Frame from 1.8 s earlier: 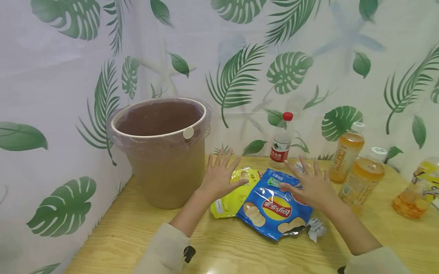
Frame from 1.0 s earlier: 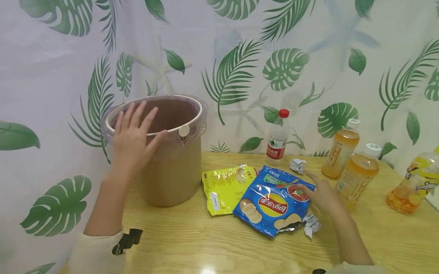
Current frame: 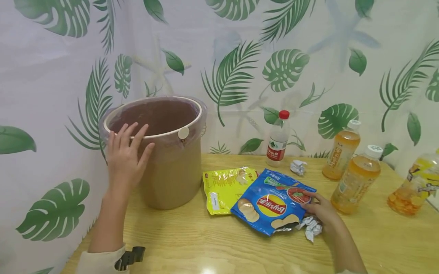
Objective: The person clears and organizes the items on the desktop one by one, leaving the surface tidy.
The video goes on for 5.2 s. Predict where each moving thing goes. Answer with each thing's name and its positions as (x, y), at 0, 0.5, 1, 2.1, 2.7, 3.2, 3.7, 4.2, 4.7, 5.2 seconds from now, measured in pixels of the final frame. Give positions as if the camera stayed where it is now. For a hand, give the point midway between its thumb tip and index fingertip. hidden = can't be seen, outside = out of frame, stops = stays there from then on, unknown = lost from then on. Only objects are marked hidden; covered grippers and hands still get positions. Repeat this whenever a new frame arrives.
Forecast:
blue Lay's chip bag: (272, 202) (273, 198) (274, 185) (268, 155) (262, 134) (258, 119) (247, 105) (231, 98) (218, 96) (206, 96)
left hand: (163, 135) (162, 144) (164, 146) stops
right hand: (302, 194) (303, 182) (308, 178) (310, 151) (308, 130) (306, 117) (294, 103) (275, 97) (256, 93) (240, 91)

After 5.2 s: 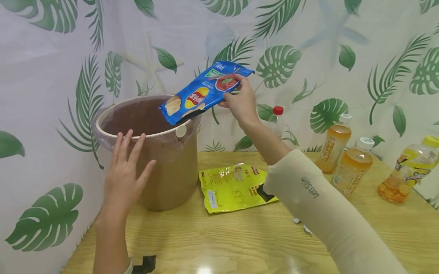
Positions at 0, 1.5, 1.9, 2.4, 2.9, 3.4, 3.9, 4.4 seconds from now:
blue Lay's chip bag: (202, 94) (179, 108) hidden hidden hidden hidden hidden hidden
right hand: (235, 88) (206, 102) (207, 105) (229, 121) (253, 157) (274, 173) (276, 182) (277, 180)

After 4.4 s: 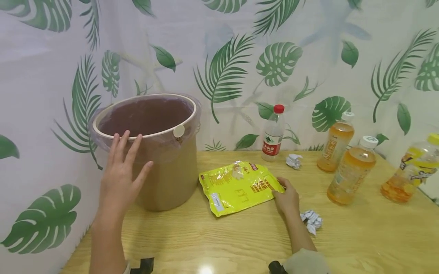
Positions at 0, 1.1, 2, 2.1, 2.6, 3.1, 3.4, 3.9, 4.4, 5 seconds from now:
yellow snack bag: (240, 187) (239, 184) (243, 180) (243, 180) (244, 180) (243, 180) (243, 180) (248, 174) (253, 164) (254, 155)
right hand: (278, 180) (271, 173) (272, 172) (272, 173) (273, 173) (272, 173) (272, 173) (278, 169) (284, 160) (288, 152)

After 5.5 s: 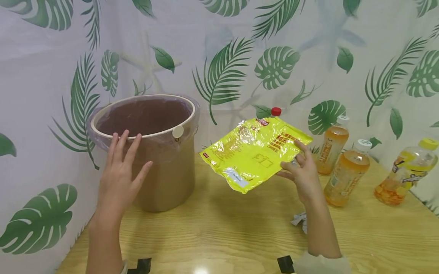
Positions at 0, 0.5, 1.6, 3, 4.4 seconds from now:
yellow snack bag: (255, 151) (258, 148) (256, 111) (209, 89) (195, 98)
right hand: (290, 150) (294, 147) (294, 113) (242, 89) (219, 96)

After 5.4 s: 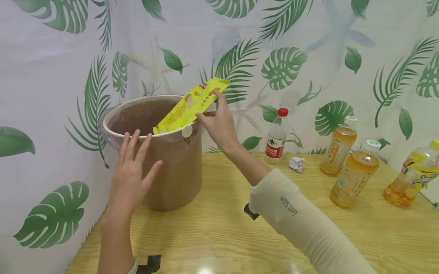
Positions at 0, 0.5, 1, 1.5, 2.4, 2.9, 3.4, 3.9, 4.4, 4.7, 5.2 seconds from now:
yellow snack bag: (191, 107) (186, 124) hidden hidden hidden hidden hidden hidden hidden hidden hidden
right hand: (213, 105) (215, 107) (242, 120) (295, 148) (315, 204) (314, 210) (312, 213) stops

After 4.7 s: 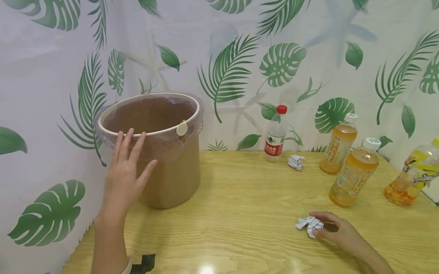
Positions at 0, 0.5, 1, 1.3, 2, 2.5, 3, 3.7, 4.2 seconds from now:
crumpled white paper: (310, 225) (310, 225) (309, 225) (307, 222) (293, 211) (282, 201) (269, 191) (253, 180) (243, 167)
right hand: (310, 214) (310, 214) (311, 214) (308, 211) (295, 201) (285, 193) (272, 184) (259, 175) (251, 163)

